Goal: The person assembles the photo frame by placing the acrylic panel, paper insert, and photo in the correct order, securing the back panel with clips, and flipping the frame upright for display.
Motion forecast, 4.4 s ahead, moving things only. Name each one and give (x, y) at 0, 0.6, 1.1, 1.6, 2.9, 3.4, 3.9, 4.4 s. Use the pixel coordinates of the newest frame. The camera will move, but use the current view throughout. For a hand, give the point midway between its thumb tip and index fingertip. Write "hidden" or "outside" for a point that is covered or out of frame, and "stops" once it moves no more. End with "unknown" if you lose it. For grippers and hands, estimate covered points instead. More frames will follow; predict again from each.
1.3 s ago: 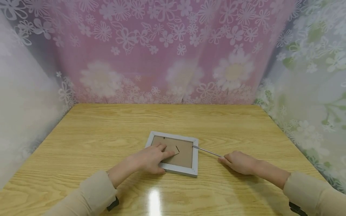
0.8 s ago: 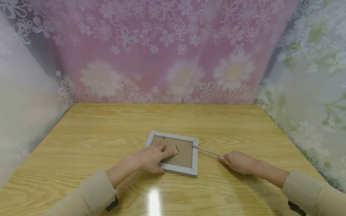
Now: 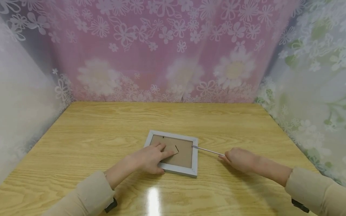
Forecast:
gray photo frame: (171, 152) (171, 152) (171, 152) (172, 152) (172, 153) (171, 153) (171, 153) (169, 145)
screwdriver with black and yellow handle: (220, 154) (221, 154) (221, 153) (221, 152) (221, 153) (226, 151) (225, 148) (223, 146)
left hand: (173, 161) (173, 161) (173, 161) (173, 161) (174, 162) (161, 146) (151, 148) (150, 152)
right hand: (229, 160) (228, 158) (228, 158) (230, 158) (229, 161) (232, 158) (234, 153) (232, 152)

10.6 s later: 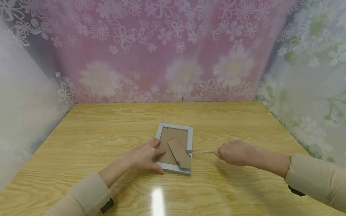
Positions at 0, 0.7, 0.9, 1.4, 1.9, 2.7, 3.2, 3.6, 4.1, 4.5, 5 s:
screwdriver with black and yellow handle: (216, 152) (220, 158) (225, 152) (236, 146) (243, 140) (243, 141) (244, 140) (240, 145) stops
right hand: (226, 157) (227, 159) (230, 154) (234, 141) (238, 138) (239, 139) (239, 136) (227, 128) (187, 127) (166, 123) (162, 130)

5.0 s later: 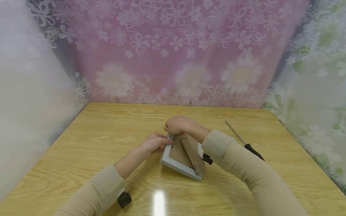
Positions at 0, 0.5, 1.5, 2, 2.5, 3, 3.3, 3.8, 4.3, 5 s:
gray photo frame: (182, 151) (183, 152) (184, 151) (188, 151) (191, 148) (193, 145) (194, 142) (193, 138) (190, 136) (187, 139)
left hand: (177, 142) (176, 141) (172, 147) (179, 150) (188, 149) (190, 150) (188, 148) (183, 145) (184, 144) (179, 141)
right hand: (171, 131) (171, 132) (174, 129) (178, 123) (186, 120) (193, 117) (196, 117) (201, 115) (205, 116) (208, 123)

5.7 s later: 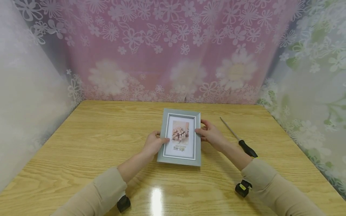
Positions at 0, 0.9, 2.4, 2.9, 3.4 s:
left hand: (170, 137) (167, 135) (165, 138) stops
right hand: (200, 124) (197, 124) (192, 131) stops

